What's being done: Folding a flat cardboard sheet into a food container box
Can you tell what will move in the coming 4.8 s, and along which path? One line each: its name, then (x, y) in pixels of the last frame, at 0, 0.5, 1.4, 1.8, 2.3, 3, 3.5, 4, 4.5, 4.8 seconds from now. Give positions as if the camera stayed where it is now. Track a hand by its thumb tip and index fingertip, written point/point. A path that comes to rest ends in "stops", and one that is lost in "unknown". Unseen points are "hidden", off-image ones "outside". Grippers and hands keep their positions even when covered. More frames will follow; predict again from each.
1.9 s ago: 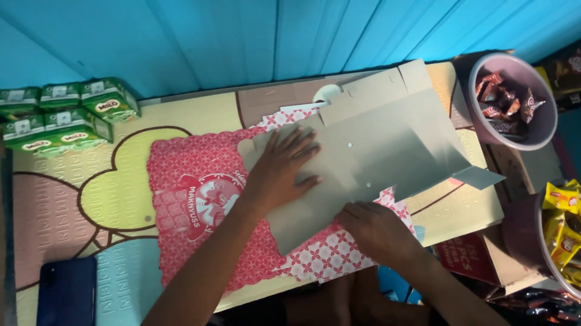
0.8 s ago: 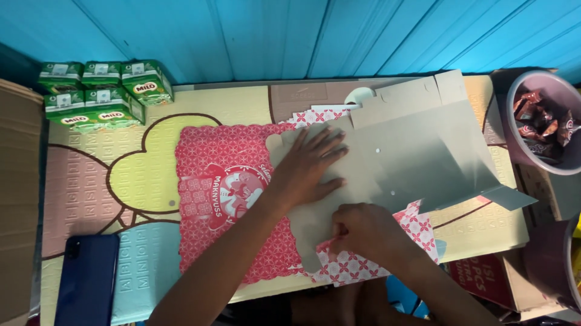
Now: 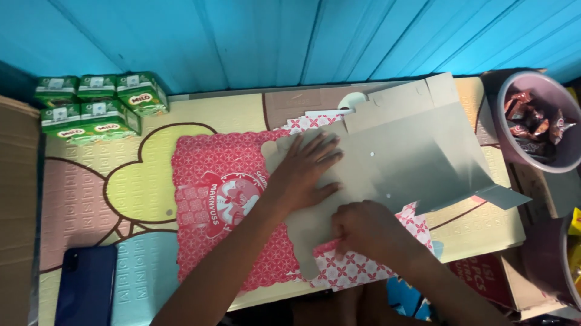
right hand: (337, 258)/(346, 240) (346, 249)/(350, 232) (355, 251)/(361, 231) (356, 246)/(362, 229) (359, 247)/(364, 229) (365, 248)/(368, 228) (367, 246)/(371, 227) (371, 246)/(376, 225) (338, 255)/(343, 228) (320, 289)/(339, 253)

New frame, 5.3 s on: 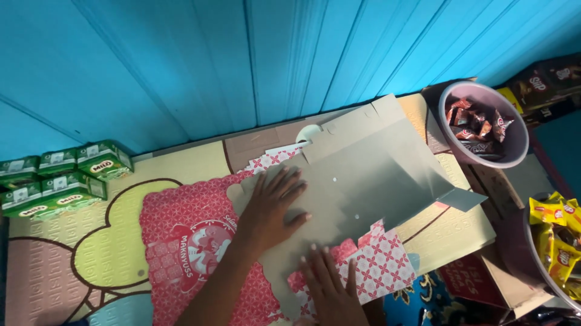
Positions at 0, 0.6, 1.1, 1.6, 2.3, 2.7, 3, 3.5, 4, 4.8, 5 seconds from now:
left hand: (309, 215)/(306, 184) (309, 214)/(307, 185) (310, 215)/(307, 184) (309, 215)/(306, 184) (308, 215)/(306, 186) (310, 215)/(308, 185) (309, 219)/(306, 206) (307, 277)/(302, 270) (295, 292)/(285, 276) (288, 298)/(281, 298) (289, 297)/(282, 287)
right hand: (288, 321)/(303, 259) (299, 309)/(308, 264) (316, 303)/(324, 287) (293, 311)/(308, 263) (306, 285)/(303, 258) (317, 296)/(320, 278) (329, 275)/(322, 259) (324, 260)/(325, 257) (324, 259)/(323, 247) (300, 293)/(301, 284) (299, 291)/(303, 283)

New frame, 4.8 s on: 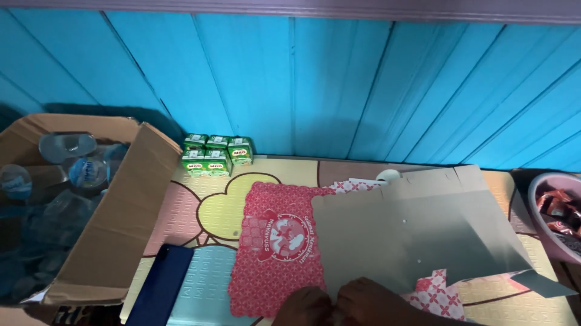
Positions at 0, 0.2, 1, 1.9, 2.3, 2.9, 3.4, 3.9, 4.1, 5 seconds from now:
left hand: (332, 315)/(326, 313) (333, 315)/(329, 304) (331, 323)/(329, 291) stops
right hand: (342, 319)/(346, 311) (342, 317)/(347, 312) (332, 314)/(332, 313) (338, 313)/(336, 313) (346, 313)/(344, 311) (338, 315)/(335, 311) (335, 322)/(335, 317) (341, 323)/(338, 313) (337, 319)/(337, 315) (337, 311)/(341, 310)

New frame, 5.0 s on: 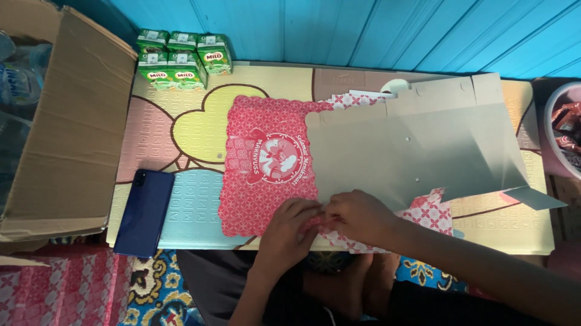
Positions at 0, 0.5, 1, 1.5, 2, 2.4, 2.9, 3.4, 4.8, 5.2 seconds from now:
grey cardboard box blank with red patterned side: (416, 158) (415, 161) (407, 165) (405, 166) (403, 167) (403, 167) (403, 167) (406, 166) (406, 171) (407, 174)
left hand: (318, 226)/(323, 212) (315, 227)/(311, 229) (327, 226)/(333, 236) (326, 228)/(333, 235) (327, 228)/(336, 229) (329, 227)/(336, 232) (330, 227)/(331, 226) (327, 227)/(313, 242) (333, 236)/(336, 247) (337, 239)/(340, 250)
right hand: (327, 225)/(331, 225) (332, 217)/(330, 221) (324, 218)/(320, 223) (324, 219)/(315, 213) (324, 216)/(314, 213) (324, 218)/(314, 213) (323, 217)/(314, 213) (324, 217)/(320, 219) (321, 226)/(320, 228) (323, 226)/(319, 228)

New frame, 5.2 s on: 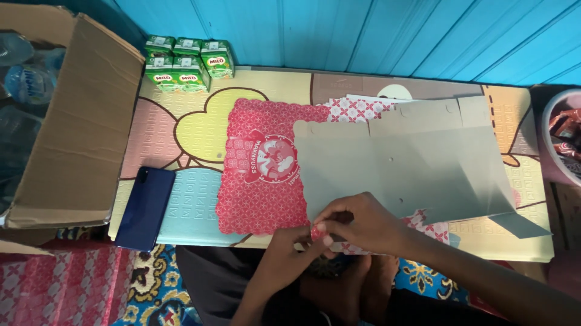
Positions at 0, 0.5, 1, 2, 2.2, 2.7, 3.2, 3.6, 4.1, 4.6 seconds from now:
grey cardboard box blank with red patterned side: (399, 175) (402, 176) (399, 176) (399, 175) (398, 174) (392, 177) stops
left hand: (330, 236)/(333, 249) (324, 240)/(334, 256) (329, 235)/(332, 249) (323, 240)/(330, 247) (320, 239)/(314, 242) (316, 228)/(314, 232) (317, 229)/(313, 236) (309, 233)/(312, 236) (306, 231)/(309, 238) (312, 231)/(310, 239)
right hand: (317, 224)/(314, 226) (318, 227)/(314, 228) (317, 225)/(313, 226) (318, 222)/(313, 224) (319, 214)/(313, 219) stops

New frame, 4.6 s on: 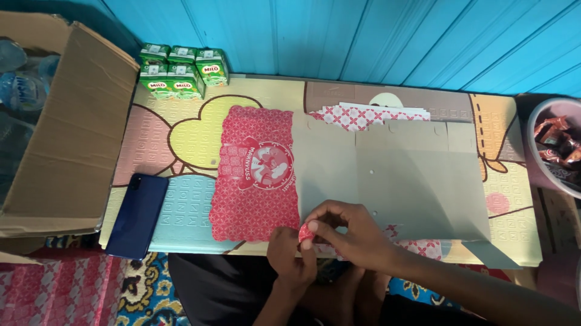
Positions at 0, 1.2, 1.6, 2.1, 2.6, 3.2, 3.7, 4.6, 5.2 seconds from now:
left hand: (305, 239)/(303, 247) (308, 246)/(297, 262) (299, 252)/(302, 257) (312, 247)/(301, 262) (306, 246)/(302, 257) (308, 242)/(301, 256) (298, 242)/(304, 257) (285, 249)/(281, 232) (305, 270)/(296, 257)
right hand: (308, 224)/(306, 228) (309, 229)/(307, 232) (311, 229)/(307, 233) (312, 229)/(309, 232) (312, 228)/(308, 231) (311, 227)/(308, 230) (311, 228)/(309, 234) (322, 246)/(320, 240) (333, 263)/(331, 250)

